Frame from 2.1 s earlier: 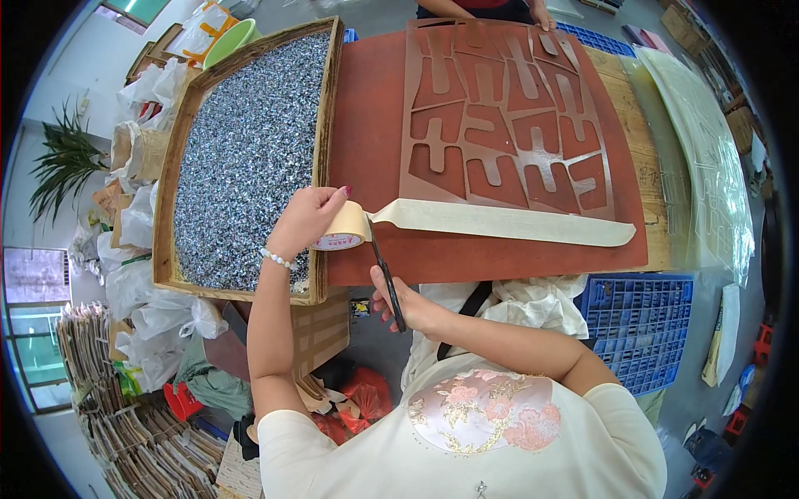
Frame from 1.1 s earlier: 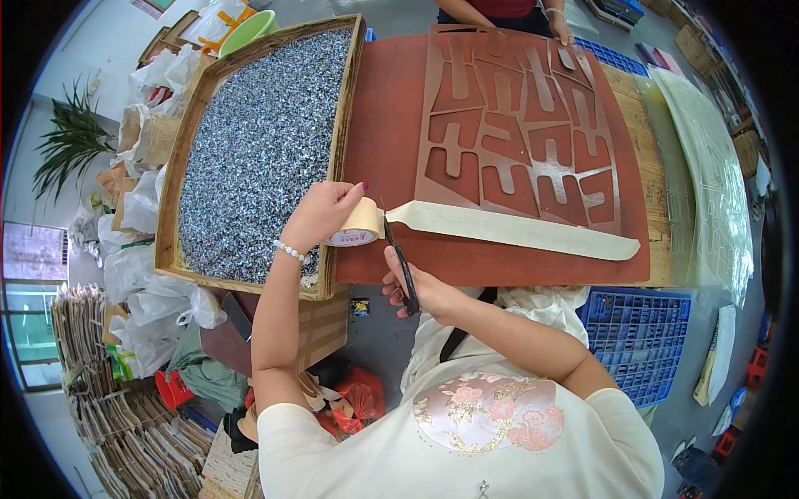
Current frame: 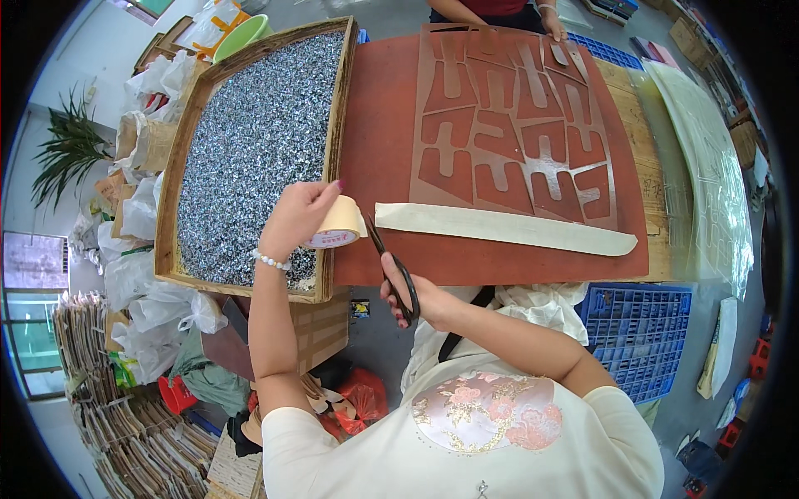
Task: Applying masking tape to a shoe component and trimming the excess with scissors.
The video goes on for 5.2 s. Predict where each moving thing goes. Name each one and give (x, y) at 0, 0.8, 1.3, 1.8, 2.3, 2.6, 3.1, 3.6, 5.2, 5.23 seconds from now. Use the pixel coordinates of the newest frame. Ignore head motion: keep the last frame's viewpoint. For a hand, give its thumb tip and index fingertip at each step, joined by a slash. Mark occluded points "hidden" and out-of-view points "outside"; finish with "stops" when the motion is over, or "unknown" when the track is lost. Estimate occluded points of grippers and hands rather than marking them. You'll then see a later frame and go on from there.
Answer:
roll of masking tape: (336, 223) (373, 137) outside stops
black scissors: (388, 264) (661, 218) (664, 225) stops
brown sheet with cut-outs: (513, 124) (513, 124) (513, 124) (513, 124) (505, 118) (504, 121) (628, 86) (547, 145) (539, 180) (544, 180)
left hand: (339, 182)/(328, 205) (376, 164)/(378, 144) (404, 243)/(391, 204) (488, 256)/(494, 216) (563, 255)/(569, 218) (559, 249)/(567, 214) (588, 99)/(589, 58) (430, 92)/(441, 90) (398, 30)/(398, 27) (399, 35)/(399, 32)
right hand: (385, 253)/(392, 300) (660, 234)/(671, 228) (570, 214)/(577, 194) (596, 188)/(618, 179) (592, 189)/(602, 186) (597, 180)/(600, 187) unknown

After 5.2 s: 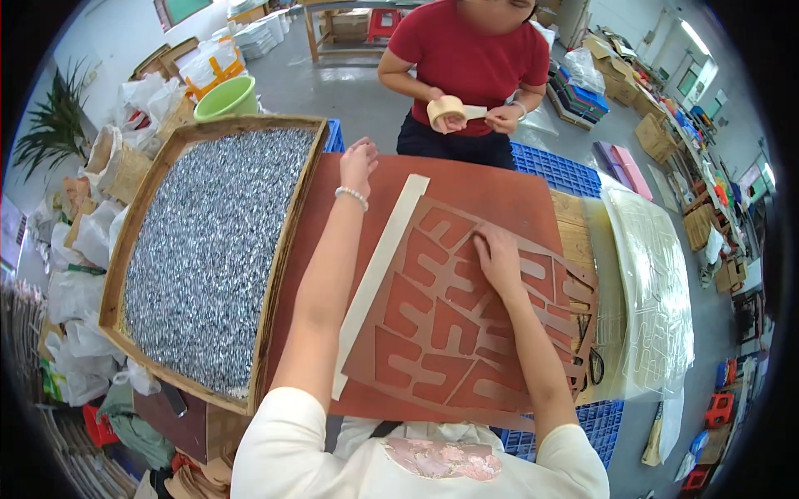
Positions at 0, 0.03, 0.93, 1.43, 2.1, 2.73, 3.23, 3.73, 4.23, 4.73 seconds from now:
brown sheet with cut-outs: (472, 314) (476, 315) (463, 318) (464, 310) (464, 310) (476, 311) (494, 307) (493, 297) (458, 304) (451, 311)
left hand: (365, 143)/(366, 138) (364, 152)/(366, 145) (333, 403)/(333, 375) (333, 408)/(330, 379) (335, 413)/(323, 381) (424, 421)/(438, 397) (486, 427)/(511, 411) (481, 416)/(501, 403) (368, 405)/(373, 403) (327, 386)/(341, 384)
right hand: (475, 242)/(479, 225) (472, 237)/(475, 219) (427, 172)/(420, 164) (425, 180)/(438, 175) (436, 193)/(442, 180) (479, 197)/(495, 182) (590, 358)/(595, 350) (590, 381)/(591, 369) (573, 364)/(572, 368) (562, 379)/(558, 386)

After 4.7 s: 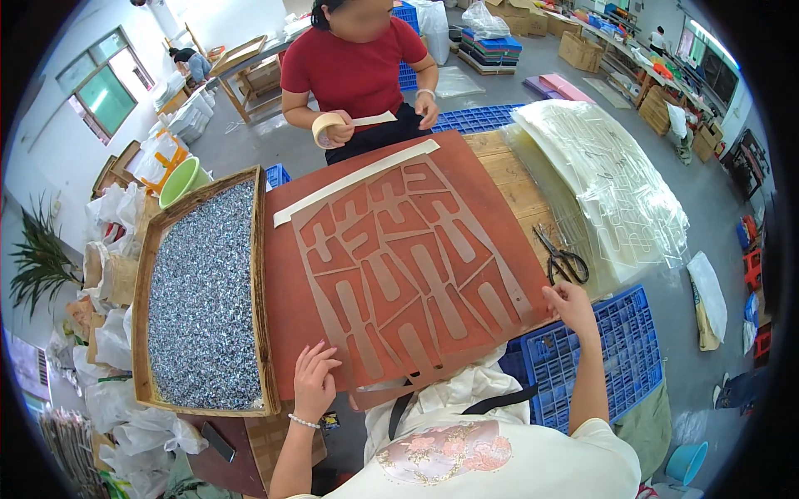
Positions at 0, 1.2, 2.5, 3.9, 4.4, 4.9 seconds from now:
right hand: (544, 289)/(547, 299) (481, 181)/(485, 185) (481, 181)/(485, 184) (478, 180)/(483, 181) (433, 158)/(430, 143) (419, 164)/(418, 151)

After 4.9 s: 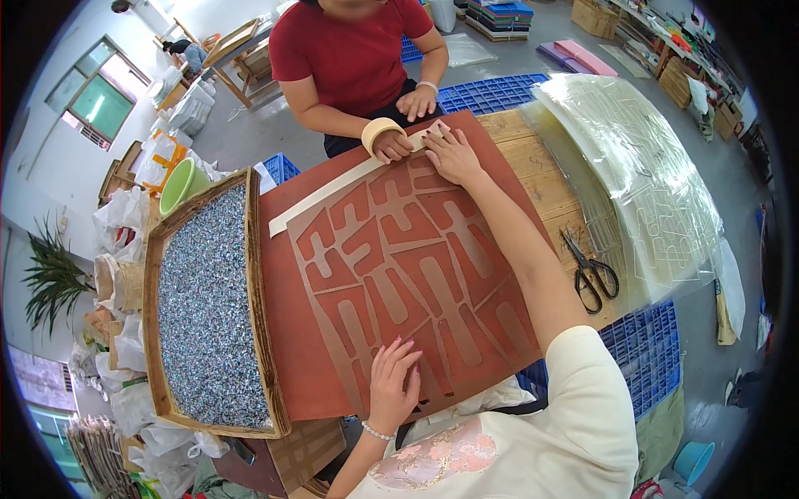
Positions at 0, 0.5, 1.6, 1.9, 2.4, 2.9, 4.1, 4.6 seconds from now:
left hand: (415, 369)/(419, 353) (415, 373)/(419, 359) (406, 364)/(385, 334) unknown
right hand: (428, 153)/(426, 137) (444, 146)/(447, 131) (418, 163)/(427, 139) (418, 163)/(429, 139) (420, 163)/(429, 139) (433, 177)/(440, 151) (436, 182)/(446, 157) (437, 182)/(446, 157)

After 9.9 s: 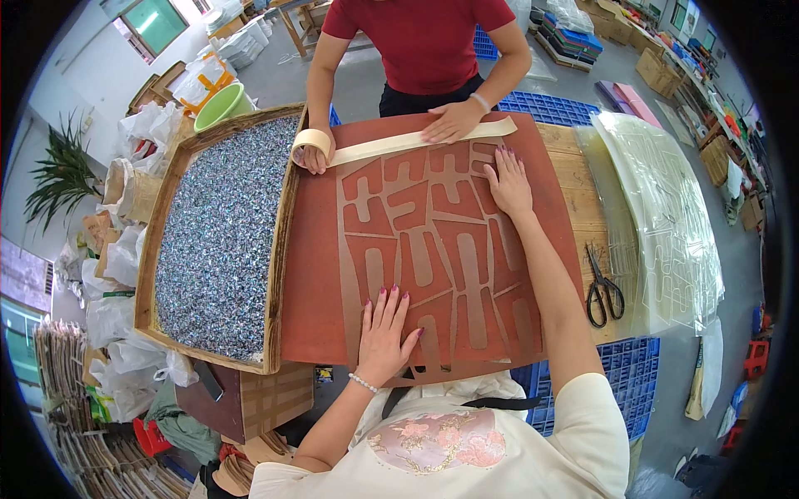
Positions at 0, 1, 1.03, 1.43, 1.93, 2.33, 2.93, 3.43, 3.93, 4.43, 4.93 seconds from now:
black scissors: (601, 284) (601, 284) (601, 284) (601, 284) (598, 283) (594, 297) (593, 317) (473, 218) (404, 199) (360, 183) (345, 167)
brown sheet with cut-outs: (434, 242) (434, 242) (434, 242) (434, 242) (434, 242) (448, 241) (489, 234) stops
right hand: (487, 168)/(500, 149) (484, 135)/(495, 122) (485, 135)/(496, 122) (558, 195)/(569, 196) (600, 290)/(609, 272) (601, 299)/(612, 282) (594, 290)/(598, 285) (483, 230)/(493, 225) (422, 187)/(412, 226) (379, 164)/(377, 205) (368, 152)/(365, 192)

